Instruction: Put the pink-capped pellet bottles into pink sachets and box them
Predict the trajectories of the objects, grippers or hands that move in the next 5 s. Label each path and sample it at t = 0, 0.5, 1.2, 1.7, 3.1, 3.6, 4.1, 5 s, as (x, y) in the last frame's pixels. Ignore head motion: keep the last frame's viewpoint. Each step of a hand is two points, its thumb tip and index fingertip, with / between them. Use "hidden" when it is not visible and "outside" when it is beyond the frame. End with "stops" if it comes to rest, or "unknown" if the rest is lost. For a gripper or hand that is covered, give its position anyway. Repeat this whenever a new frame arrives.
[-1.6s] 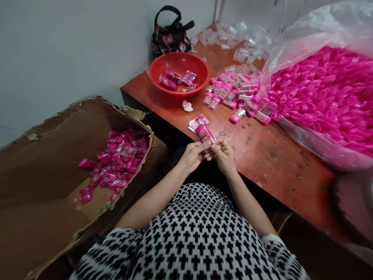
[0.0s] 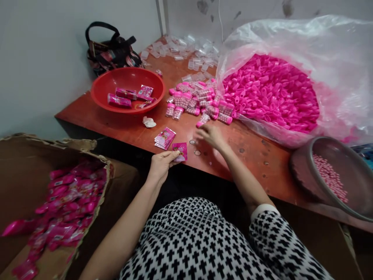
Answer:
pink-capped pellet bottle: (225, 118) (221, 130) (209, 143) (182, 162) (178, 147) (179, 154) (179, 160) (176, 160)
pink printed sachet: (180, 152) (177, 150) (177, 152) (176, 147) (181, 143) (178, 143) (176, 144) (180, 145)
left hand: (182, 151)/(180, 152) (174, 151)/(173, 152) (171, 146)/(170, 149) (171, 145)/(171, 149) (186, 155)/(185, 159) (185, 156)/(184, 160) (174, 149)/(176, 154) (181, 158)/(179, 165)
right hand: (197, 130)/(198, 131) (219, 139)/(213, 139) (208, 142)/(210, 144) (182, 164)/(186, 160) (166, 177)/(173, 151) (169, 164)/(172, 159) (180, 165)/(183, 161) (177, 166)/(183, 162)

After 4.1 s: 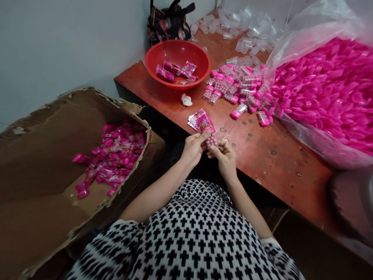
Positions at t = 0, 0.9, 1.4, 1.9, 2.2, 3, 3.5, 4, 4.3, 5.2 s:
pink printed sachet: (206, 127) (209, 129) (161, 136) (96, 146) stops
pink-capped pellet bottle: (263, 117) (263, 117) (263, 117) (263, 117) (263, 117) (263, 117) (263, 117) (263, 121) (252, 129) (211, 142)
pink printed sachet: hidden hidden (200, 118) (202, 115) (207, 115) (190, 119) (188, 117) (202, 125) (205, 133) (207, 130)
left hand: (212, 130)/(210, 136) (217, 139)/(211, 146) (166, 115)/(166, 111) (198, 117)/(200, 113) (201, 119)/(200, 114) (192, 120)/(191, 124) (185, 121)/(185, 121) (198, 128)/(198, 128) (200, 130)/(199, 129) (205, 125)/(204, 130)
right hand: (211, 147)/(213, 144) (210, 146)/(215, 145) (204, 139)/(205, 141) (211, 123)/(213, 123) (208, 117)/(213, 111) (192, 118)/(198, 113) (199, 115)/(201, 109) (263, 120)/(255, 116) (255, 131)/(251, 122) (213, 143)/(210, 144)

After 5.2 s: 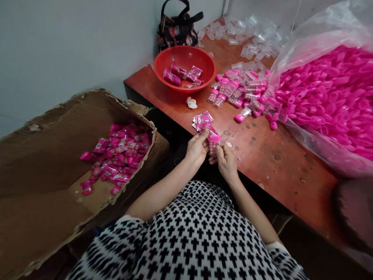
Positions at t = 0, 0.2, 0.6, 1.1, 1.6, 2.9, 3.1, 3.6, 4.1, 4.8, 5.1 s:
pink printed sachet: (211, 132) (212, 128) (216, 125) (212, 123) (210, 130) hidden hidden hidden hidden hidden hidden
pink-capped pellet bottle: (242, 115) (242, 115) (242, 115) (242, 115) (242, 115) (242, 115) (242, 115) (241, 113) (215, 144) (217, 140) (216, 138)
pink printed sachet: hidden hidden hidden hidden hidden (210, 126) (211, 133) (205, 136) (208, 132) (214, 127) (216, 128)
left hand: (209, 128)/(208, 132) (213, 129)/(211, 132) (219, 134)/(216, 138) (219, 132)/(217, 137) (216, 137)/(214, 141) (210, 131)/(206, 122) (213, 133)/(212, 135) (207, 128)/(205, 133) (206, 125)/(205, 130) (218, 134)/(213, 141) (218, 137)/(217, 141)
right hand: (217, 145)/(214, 146) (218, 145)/(214, 145) (220, 143)/(215, 145) (218, 144)/(219, 142) (216, 148)/(217, 143) (213, 123)/(217, 118) (213, 128)/(215, 124) (242, 116)/(240, 112) (213, 145)/(211, 148) (215, 143)/(214, 147) (214, 143)/(214, 145)

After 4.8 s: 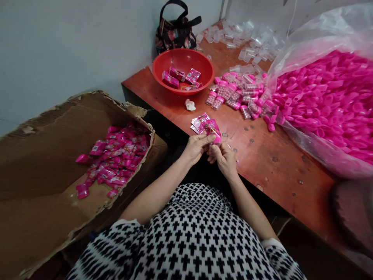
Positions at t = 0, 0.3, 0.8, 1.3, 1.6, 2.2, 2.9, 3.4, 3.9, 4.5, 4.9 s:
pink printed sachet: hidden hidden hidden (202, 122) (204, 121) (203, 120) (196, 121) (198, 120) (194, 118) (198, 126) (194, 129)
left hand: (216, 137)/(212, 143) (217, 140)/(216, 144) (213, 143)/(212, 146) (194, 124)/(192, 117) (202, 123)/(203, 120) unknown
right hand: (213, 146)/(212, 149) (213, 146)/(213, 148) (211, 143)/(215, 143) (218, 135)/(219, 140) (217, 136)/(218, 141) (202, 122)/(208, 116) (197, 119)/(204, 114) (200, 116)/(203, 115) (202, 114)/(205, 109) (213, 99)/(218, 106) (218, 111)/(222, 116)

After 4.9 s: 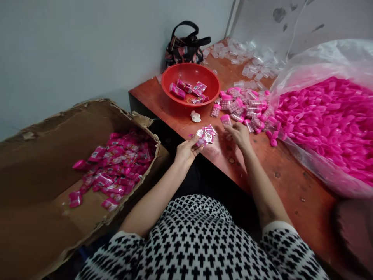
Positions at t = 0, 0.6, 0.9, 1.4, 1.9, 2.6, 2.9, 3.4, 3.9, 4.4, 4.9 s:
pink-capped pellet bottle: (227, 122) (218, 152) (218, 151) (219, 151) (219, 153) (217, 155) (217, 154) (218, 156) stops
pink printed sachet: (200, 142) (211, 143) (214, 137) (217, 138) (218, 138) (215, 141) (216, 143) (217, 144) (216, 146) (219, 146) (216, 149)
left hand: (198, 135)/(197, 139) (209, 136)/(207, 139) (217, 139)/(214, 141) (222, 144)/(218, 149) (219, 143)/(218, 149) (220, 146)/(217, 149) (221, 149)/(218, 152) (222, 153)/(218, 158) (222, 156)/(219, 162) (222, 155)/(220, 160) (222, 159)/(218, 166)
right hand: (225, 126)/(228, 130) (218, 157)/(219, 159) (218, 158)/(219, 159) (217, 156)/(219, 156) (219, 157)/(220, 159) (215, 160)/(217, 160) (216, 159)/(218, 161) (217, 161)/(217, 164) (216, 163)/(216, 166) (219, 162)/(219, 163) (217, 166)/(221, 161)

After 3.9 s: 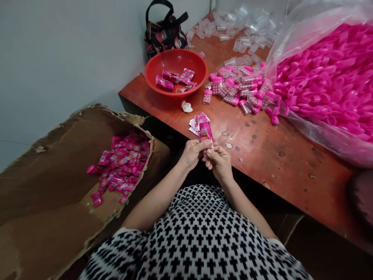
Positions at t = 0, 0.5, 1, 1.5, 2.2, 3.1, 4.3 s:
pink-capped pellet bottle: (208, 142) (211, 141) (208, 143) (149, 138) hidden hidden hidden
pink printed sachet: (205, 131) (208, 132) (205, 135) (144, 134) hidden hidden hidden
pink-capped pellet bottle: (207, 96) (207, 96) (207, 96) (207, 96) (207, 96) (207, 96) (200, 98)
pink printed sachet: hidden hidden hidden hidden hidden (199, 123) (175, 120)
left hand: (213, 141)/(212, 148) (212, 140)/(212, 146) (212, 144)/(211, 152) (143, 142)/(164, 136) (189, 104)/(189, 104) (200, 126)/(201, 124) (177, 114)/(179, 118)
right hand: (208, 150)/(209, 153) (211, 148)/(213, 149) (209, 152)/(215, 147) (200, 146)/(205, 141) (210, 143)/(213, 146) (199, 121)/(206, 114) (198, 101)/(204, 103)

